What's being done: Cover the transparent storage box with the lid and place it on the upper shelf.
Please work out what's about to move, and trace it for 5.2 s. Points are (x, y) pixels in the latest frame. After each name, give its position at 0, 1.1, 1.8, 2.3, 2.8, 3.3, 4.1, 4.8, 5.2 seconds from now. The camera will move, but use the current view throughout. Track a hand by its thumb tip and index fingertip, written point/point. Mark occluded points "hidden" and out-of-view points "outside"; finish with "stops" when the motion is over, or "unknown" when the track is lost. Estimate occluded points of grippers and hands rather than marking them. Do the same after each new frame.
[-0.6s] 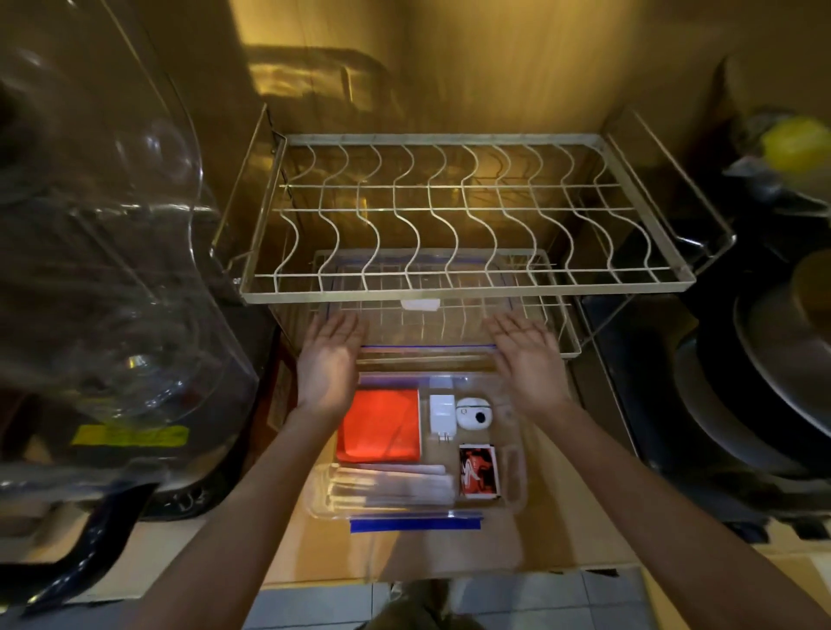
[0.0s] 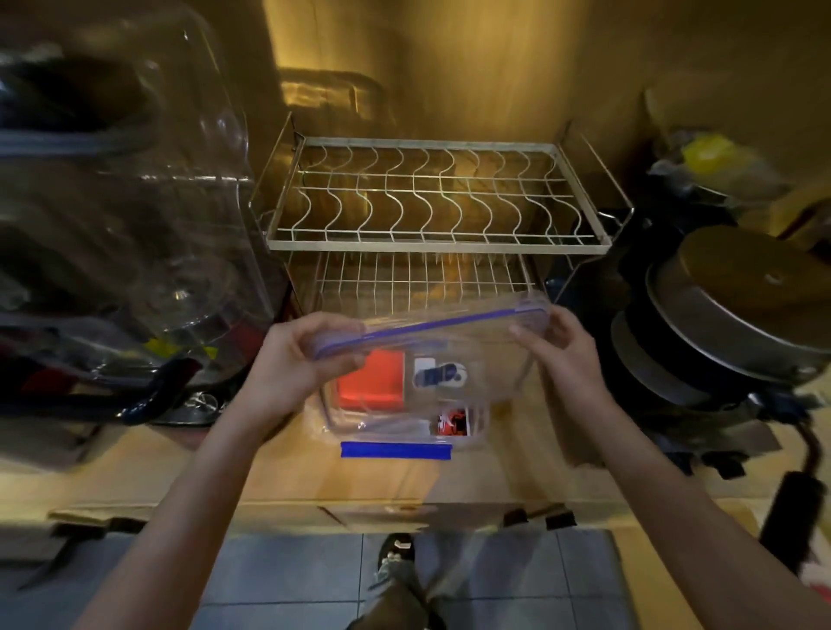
transparent lid with blue trim: (428, 361) (397, 381) (404, 388) stops
left hand: (363, 363)/(368, 330) (323, 368)/(308, 363) (327, 372)/(311, 377) (327, 377)/(317, 385) (329, 381)/(318, 386) (327, 382)/(318, 385) (326, 379)/(320, 381) stops
right hand: (509, 333)/(525, 307) (463, 348)/(462, 341) (467, 353)/(467, 337) (383, 344)/(408, 346) (382, 349)/(409, 336) (386, 348)/(411, 340) (419, 492)/(413, 419) (415, 457)/(405, 412) (454, 382)/(460, 361)

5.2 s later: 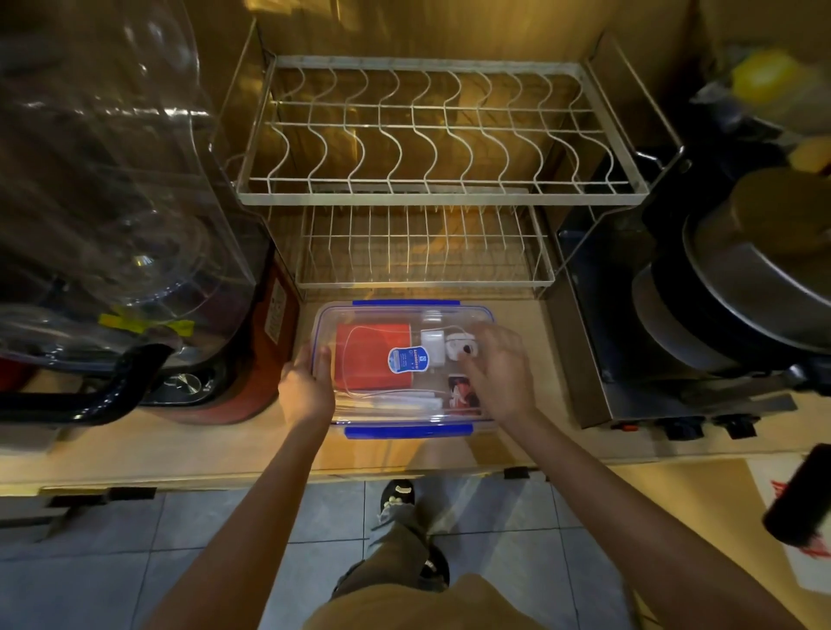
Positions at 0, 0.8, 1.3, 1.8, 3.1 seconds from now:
transparent lid with blue trim: (408, 362) (417, 345) (465, 174) (415, 47) outside
transparent storage box with blue clips: (408, 370) (416, 368) (466, 246) (416, 105) (385, 47)
left hand: (322, 346)/(309, 345) (309, 314)/(297, 332) (271, 127)/(247, 137) (287, 4)/outside (374, 8)/outside
right hand: (459, 350)/(466, 327) (496, 344)/(516, 347) (642, 155)/(623, 183) (557, 35)/(550, 81) outside

